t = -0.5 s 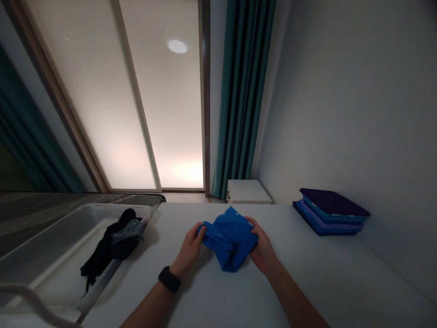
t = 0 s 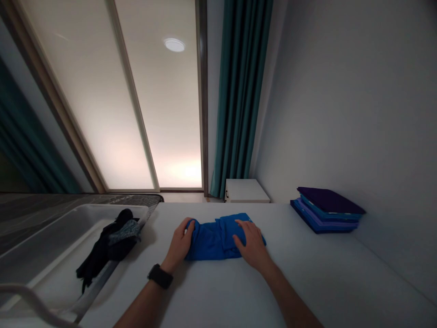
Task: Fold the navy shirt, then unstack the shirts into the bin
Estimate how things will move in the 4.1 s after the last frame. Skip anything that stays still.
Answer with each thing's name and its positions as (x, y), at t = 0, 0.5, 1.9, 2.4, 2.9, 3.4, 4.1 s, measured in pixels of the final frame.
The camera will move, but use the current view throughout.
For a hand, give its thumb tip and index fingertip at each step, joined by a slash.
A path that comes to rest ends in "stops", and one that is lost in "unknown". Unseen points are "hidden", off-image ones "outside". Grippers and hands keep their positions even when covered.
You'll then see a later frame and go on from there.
royal blue shirt: (220, 239) (215, 240) (225, 252) (227, 254) (224, 248) (226, 234) (226, 241)
left hand: (195, 221)/(198, 226) (166, 215)/(169, 213) (209, 233)/(209, 241) (210, 212)/(212, 210) (201, 239)/(202, 226) (170, 198)/(173, 203) (210, 242)/(209, 245)
right hand: (238, 236)/(236, 222) (265, 218)/(265, 212) (270, 219)/(266, 214) (256, 226)/(251, 219) (247, 233)/(246, 234) (276, 216)/(274, 216) (239, 243)/(235, 238)

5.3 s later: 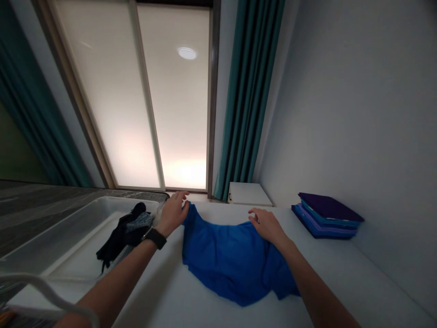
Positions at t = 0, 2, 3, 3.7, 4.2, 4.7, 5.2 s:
royal blue shirt: (231, 259) (200, 255) (195, 265) (202, 254) (149, 221) (137, 225) (110, 231)
dark clothes with gray pattern: (126, 232) (126, 232) (100, 247) (80, 263) stops
left hand: (188, 201)/(190, 196) (169, 237)/(177, 224) (113, 217)/(108, 217) (194, 255)/(203, 245) (138, 222)/(151, 220) (126, 225)/(139, 224) (104, 219)/(103, 209)
right hand: (252, 217)/(250, 213) (208, 240)/(205, 232) (205, 247)/(203, 248) (203, 243)/(200, 242) (198, 257)/(196, 244) stops

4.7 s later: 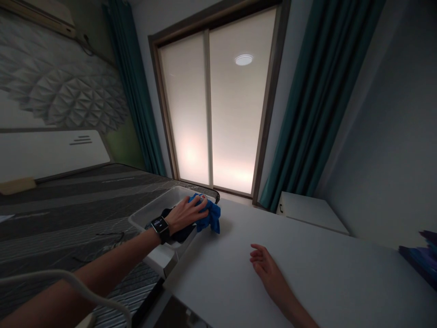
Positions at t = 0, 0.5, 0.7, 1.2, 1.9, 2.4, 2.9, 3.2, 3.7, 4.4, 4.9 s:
royal blue shirt: (207, 213) (186, 212) (178, 217) stops
purple shirt: outside outside outside outside outside (342, 247) (319, 260) (300, 248) (308, 256) (299, 231) (296, 242)
left hand: (197, 211)/(206, 213) (182, 202)/(182, 194) (206, 212)/(207, 207) (288, 256)/(291, 261) (287, 260)/(288, 265) (282, 242)/(281, 238) (280, 242)/(274, 243) (250, 222)/(249, 213) (266, 242)/(266, 247) (226, 206)/(228, 208) (263, 238)/(268, 224)
right hand: (255, 262)/(252, 249) (254, 262)/(252, 249) (257, 259)/(254, 247) (341, 267)/(330, 255) outside (305, 236)/(298, 233) (288, 257)/(282, 243) (325, 253)/(319, 251) (314, 252)/(307, 253) (349, 249)/(338, 246) (320, 264)/(312, 262)

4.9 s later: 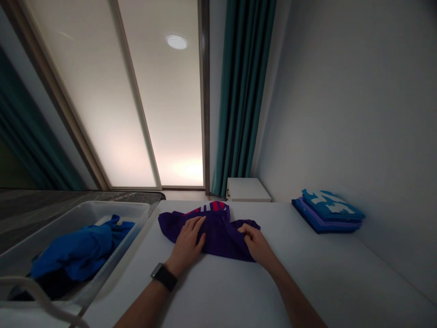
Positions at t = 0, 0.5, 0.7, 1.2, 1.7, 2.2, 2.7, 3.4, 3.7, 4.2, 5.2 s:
purple shirt: (215, 233) (214, 239) (214, 242) (213, 229) (230, 211) (223, 252) (195, 223) (83, 235) stops
light blue shirt with white print: (332, 204) (332, 204) (332, 204) (332, 204) (332, 204) (332, 204) (332, 204) (332, 204) (332, 204) (335, 201) (216, 234)
left hand: (202, 233)/(205, 217) (207, 226)/(209, 233) (219, 226)/(219, 221) (196, 164)/(197, 172) (169, 151)/(165, 157) (209, 264)/(211, 229) (192, 222)/(192, 205) (156, 231)/(160, 221) (223, 240)/(228, 239) (226, 249)/(231, 254) (213, 229)/(213, 217)
right hand: (246, 238)/(241, 239) (253, 230)/(251, 231) (251, 223)/(244, 223) (237, 211)/(233, 203) (281, 179)/(277, 155) (241, 261)/(232, 234) (225, 239)/(222, 234) (218, 249)/(213, 244) (235, 238)/(228, 234) (304, 205)/(302, 196) (224, 230)/(219, 226)

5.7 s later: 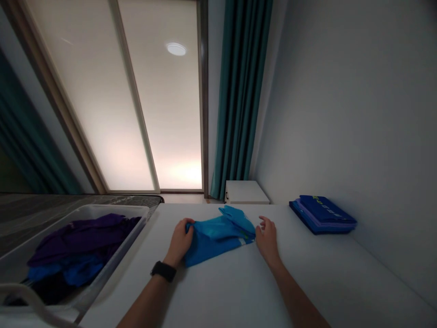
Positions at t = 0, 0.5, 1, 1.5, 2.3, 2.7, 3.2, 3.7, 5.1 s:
light blue shirt with white print: (218, 233) (219, 236) (212, 246) (209, 250) (211, 244) (211, 247) (213, 251) (229, 230) (231, 258)
left hand: (192, 225)/(195, 223) (201, 245)/(209, 233) (187, 220)/(187, 223) (187, 223)/(188, 223) (187, 222)/(188, 227) (201, 238)/(213, 228) (189, 221)/(188, 230) (206, 244)/(220, 231) (209, 240)/(212, 235)
right hand: (258, 224)/(257, 218) (246, 227)/(243, 229) (263, 227)/(261, 214) (232, 238)/(225, 235) (243, 189)/(242, 181) (226, 244)/(217, 234) (259, 235)/(248, 230) (258, 238)/(249, 227) (247, 202)/(242, 200)

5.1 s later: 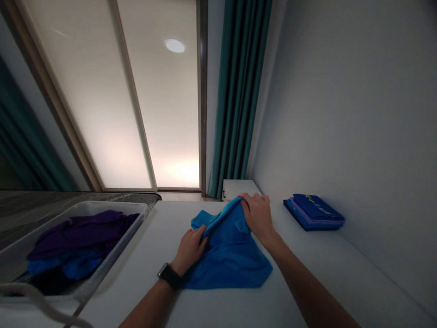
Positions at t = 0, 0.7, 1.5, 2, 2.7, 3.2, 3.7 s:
light blue shirt with white print: (227, 251) (215, 224) (210, 241) (191, 225) (89, 249) stops
left hand: (206, 236)/(209, 231) (192, 177)/(194, 180) (207, 265)/(208, 220) (185, 231)/(187, 216) (91, 247)/(99, 230) (211, 242)/(216, 238) (210, 241)/(216, 242)
right hand: (243, 199)/(237, 197) (240, 196)/(240, 205) (222, 242)/(215, 240) (220, 242)/(215, 241) (205, 261)/(199, 262) (219, 240)/(213, 243) (230, 238)/(223, 232)

